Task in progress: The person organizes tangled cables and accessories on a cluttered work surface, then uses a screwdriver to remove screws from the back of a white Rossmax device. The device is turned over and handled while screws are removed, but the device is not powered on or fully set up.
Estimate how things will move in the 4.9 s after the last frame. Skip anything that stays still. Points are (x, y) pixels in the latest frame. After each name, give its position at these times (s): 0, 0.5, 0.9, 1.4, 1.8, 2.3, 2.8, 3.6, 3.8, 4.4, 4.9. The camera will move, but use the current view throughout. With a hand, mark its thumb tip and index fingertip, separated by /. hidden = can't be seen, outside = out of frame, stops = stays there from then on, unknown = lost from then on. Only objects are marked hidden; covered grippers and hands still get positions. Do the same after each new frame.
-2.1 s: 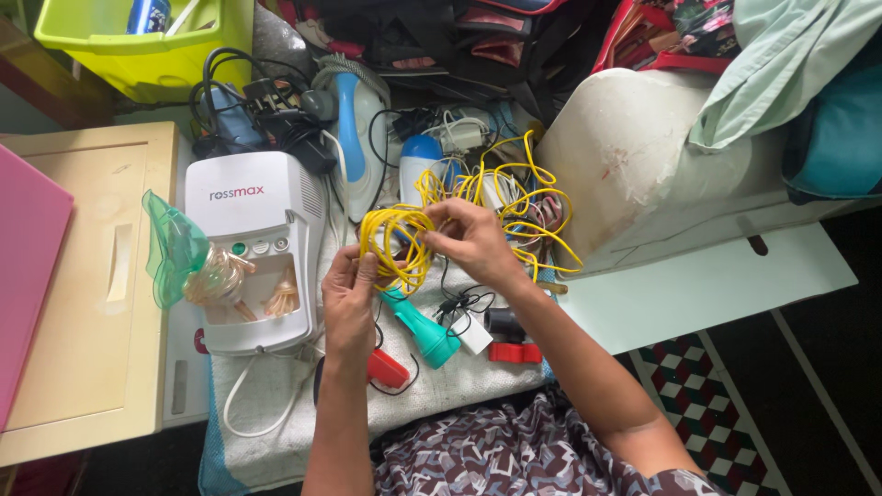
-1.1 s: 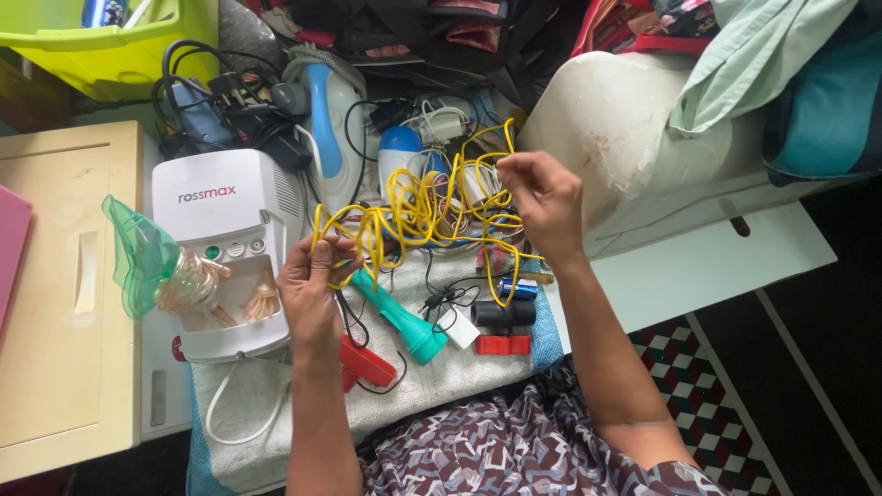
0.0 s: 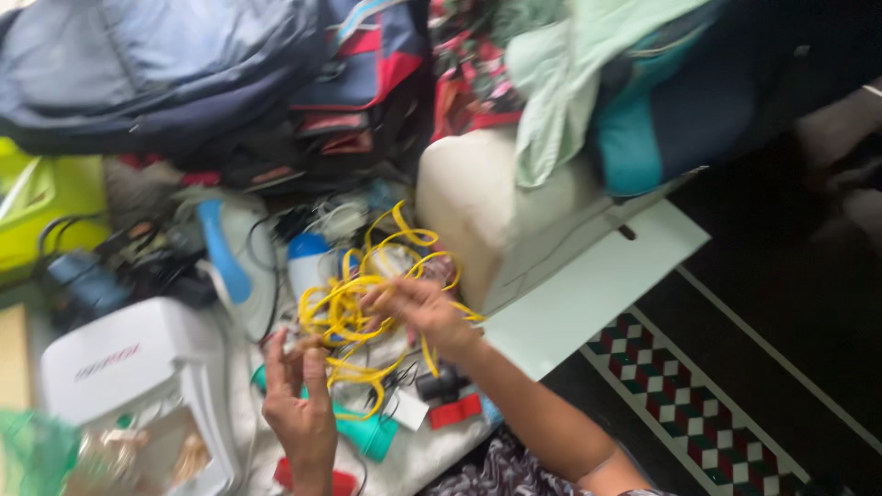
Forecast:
yellow cable: (361, 310) (376, 318) (372, 301) (356, 314) (360, 324) (357, 354) (358, 358) (347, 356) (335, 361) (334, 361) (325, 395)
left hand: (311, 359)/(293, 337) (290, 356)/(298, 334) (313, 380)/(324, 401) (203, 384)/(237, 376) (223, 396)/(245, 379) (319, 385)/(309, 392) (273, 380)/(285, 376) (322, 417)/(352, 393) (302, 425)/(331, 417) outside (262, 365)/(252, 344)
right hand: (385, 300)/(368, 302) (422, 251)/(410, 254) (396, 179)/(392, 177) (355, 279)/(358, 265) (285, 373)/(271, 359) (376, 344)/(371, 338) (382, 347)/(381, 339) (361, 326)/(342, 277) (344, 381)/(342, 343) (366, 314)/(358, 314) (375, 486)/(365, 484)

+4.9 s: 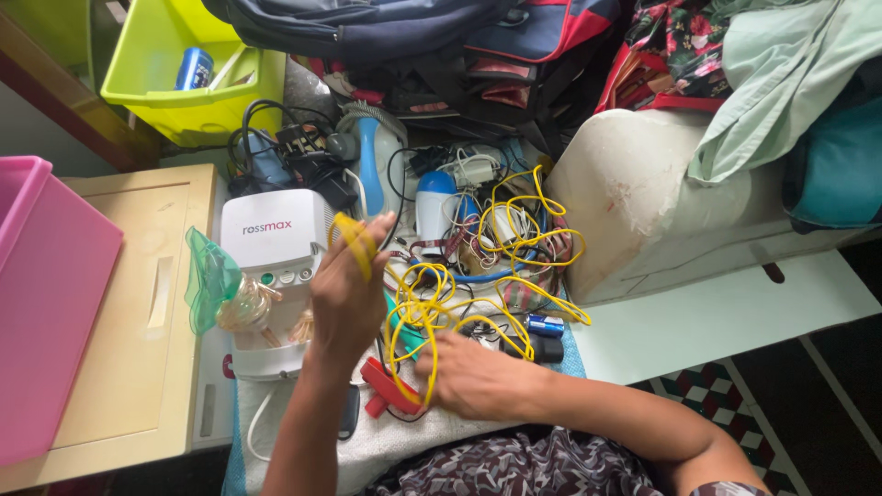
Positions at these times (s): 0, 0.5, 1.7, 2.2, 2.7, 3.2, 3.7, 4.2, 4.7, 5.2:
yellow cable: (420, 303) (464, 279) (448, 297) (427, 288) (453, 274) (424, 294) (448, 275) (457, 274) (416, 286) (428, 262)
left hand: (383, 253)/(378, 233) (450, 315)/(427, 321) (431, 323)/(395, 324) (365, 309)/(392, 322) (160, 331)/(200, 348) (220, 293)/(248, 296) (366, 231)/(367, 223) (410, 256)/(414, 256) (357, 229)/(357, 192) (373, 196)/(358, 147)
right hand: (436, 399)/(427, 394) (481, 230)/(486, 223) (486, 203)/(477, 205) (473, 237)/(466, 218) (521, 191)/(511, 200) (478, 197)/(473, 169) (407, 324)/(399, 306) (436, 341)/(435, 329) (416, 328)/(406, 285) (391, 292)/(390, 226)

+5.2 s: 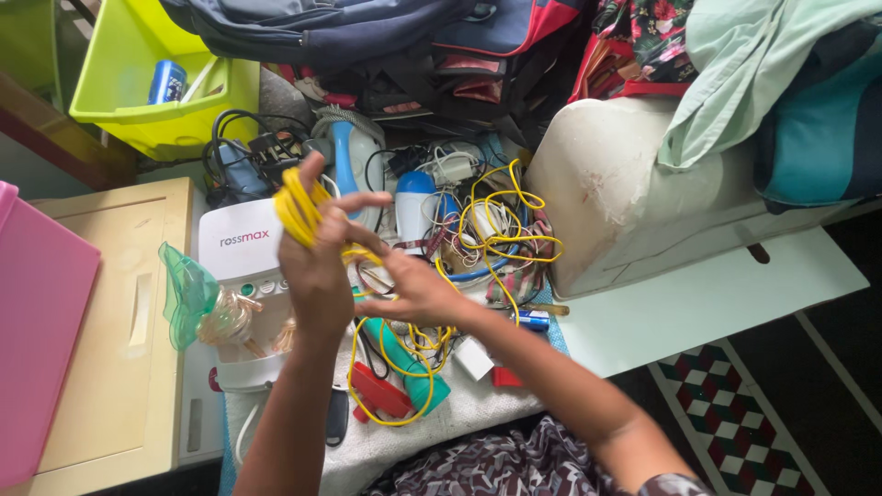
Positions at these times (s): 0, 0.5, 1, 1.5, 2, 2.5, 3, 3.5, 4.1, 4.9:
yellow cable: (393, 276) (459, 263) (472, 256) (430, 309) (445, 296) (432, 283) (402, 291) (422, 293) (455, 285) (447, 256)
left hand: (326, 217)/(310, 169) (178, 245)/(132, 222) (401, 343)/(376, 343) (369, 296)/(389, 308) (398, 348)/(402, 368) (391, 291)/(342, 250) (383, 311)/(411, 271) (429, 283)/(397, 239) (397, 296)/(353, 309) (417, 271)/(378, 238)
right hand: (361, 308)/(356, 242) (530, 197)/(504, 212) (501, 123)/(477, 131) (402, 295)/(389, 225) (446, 218)/(440, 220) (414, 349)/(396, 326) (394, 331)/(377, 304) (446, 279)/(430, 290) (449, 291)/(442, 274) (456, 252)/(464, 247)

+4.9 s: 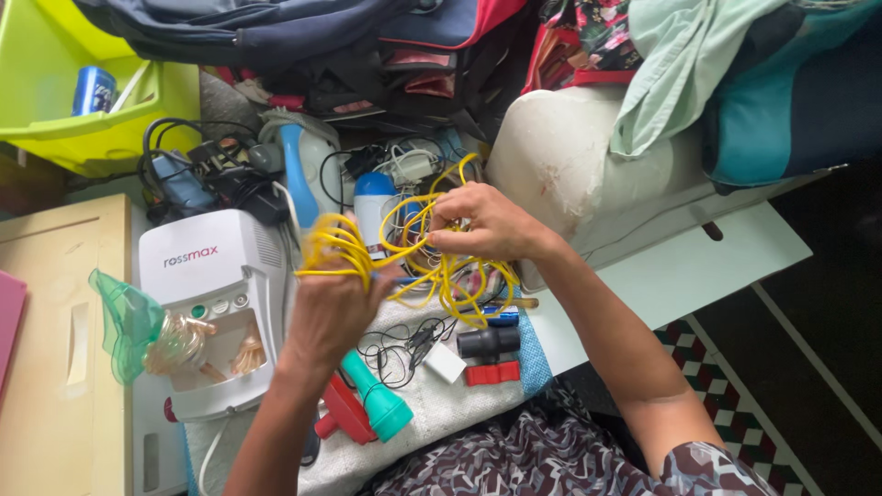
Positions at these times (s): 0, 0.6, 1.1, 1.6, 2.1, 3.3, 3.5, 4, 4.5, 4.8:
yellow cable: (420, 255) (424, 250) (412, 249) (439, 191) (430, 201) stops
white Rossmax nebulizer: (214, 310) (214, 310) (214, 310) (214, 310) (214, 310) (226, 305) (224, 307) (255, 322) (284, 402) (255, 465)
green nebulizer mask with coiled tubing: (142, 332) (142, 332) (142, 332) (142, 332) (154, 320) (228, 165) (228, 165) (228, 165) (225, 206) (214, 270)
left hand: (390, 272)/(348, 240) (275, 256)/(318, 237) (346, 297)/(356, 306) (324, 282)/(319, 276) (212, 323)/(125, 317) (201, 276)/(152, 265) (216, 291)/(157, 279) (232, 375)/(202, 356) (252, 456)/(231, 422) outside/(205, 452)
right hand: (430, 249)/(437, 244) (438, 179)/(430, 170) (416, 309)/(373, 256) (426, 146)/(426, 100) (298, 327)/(267, 320) (273, 310)/(285, 248) (268, 350)/(273, 265) (319, 317)/(286, 262) (255, 253)/(252, 180) (250, 301)/(209, 261)

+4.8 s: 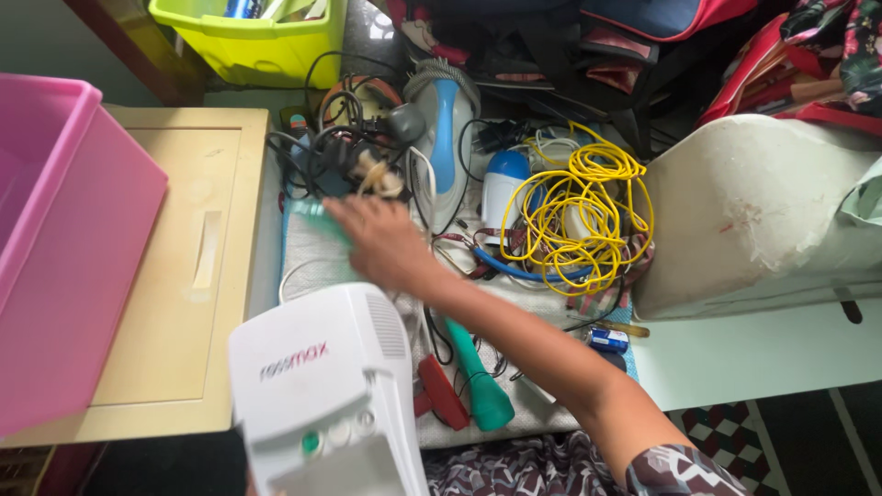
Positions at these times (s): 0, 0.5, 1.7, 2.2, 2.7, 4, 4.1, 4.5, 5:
white Rossmax nebulizer: (328, 420) (279, 433) (334, 383) (444, 362) (470, 254) (456, 249) (457, 253) (454, 260) (469, 268)
green nebulizer mask with coiled tubing: (338, 214) (348, 291) stops
teal flashlight: (477, 372) (464, 347) (357, 226) stops
red plastic nozzle attachment: (438, 393) (438, 393) (474, 318) (501, 220) (543, 255) stops
amber-handled screwdriver: (624, 329) (624, 329) (624, 329) (624, 329) (624, 329) (620, 314) (619, 318) (673, 325) (665, 348)
left hand: (281, 449)/(279, 389) (260, 463)/(271, 407) (285, 450)/(285, 387) (415, 404)/(351, 342) (456, 305)/(397, 265) (458, 287)/(384, 272) (461, 283)/(384, 270) (465, 339)/(420, 310) (508, 380)/(509, 339)
right hand: (358, 254)/(333, 203) (442, 360)/(445, 294) (488, 351)/(468, 334) (518, 238)/(496, 210) (511, 311)/(518, 259) (646, 339)/(649, 318) (636, 337)/(639, 313) (683, 341)/(695, 325) (675, 365)/(688, 346)

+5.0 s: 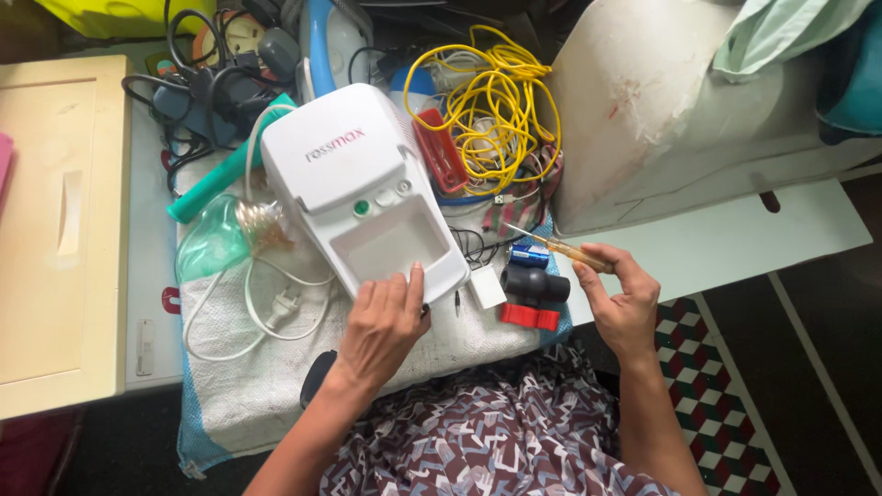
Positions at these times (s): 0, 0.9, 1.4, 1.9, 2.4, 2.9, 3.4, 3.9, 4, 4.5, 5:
white Rossmax nebulizer: (364, 197) (359, 178) (340, 137) (345, 148) (344, 150) (346, 151) (343, 152) (347, 154) stops
amber-handled screwdriver: (571, 252) (553, 250) (490, 222) (460, 130) (398, 108) (384, 106) (377, 109) (265, 119) (256, 125) (295, 56) outside
left hand: (423, 308)/(413, 263) (354, 116)/(348, 81) (291, 16)/(270, 2) (409, 191)/(360, 140) (408, 198)/(362, 152) (406, 197)/(362, 152) (406, 200)/(362, 154) (411, 201)/(362, 157) (413, 205)/(362, 157) (413, 206)/(376, 160) (409, 200)/(364, 154)
right hand: (576, 262)/(586, 243) (559, 263)/(565, 244) (501, 242)/(509, 223) (480, 154)/(498, 120) (423, 137)/(427, 100) (398, 129)/(405, 117) (378, 126)/(399, 110) (310, 137)/(307, 110) (299, 143)/(296, 117) (267, 153)/(268, 141) (368, 5)/outside

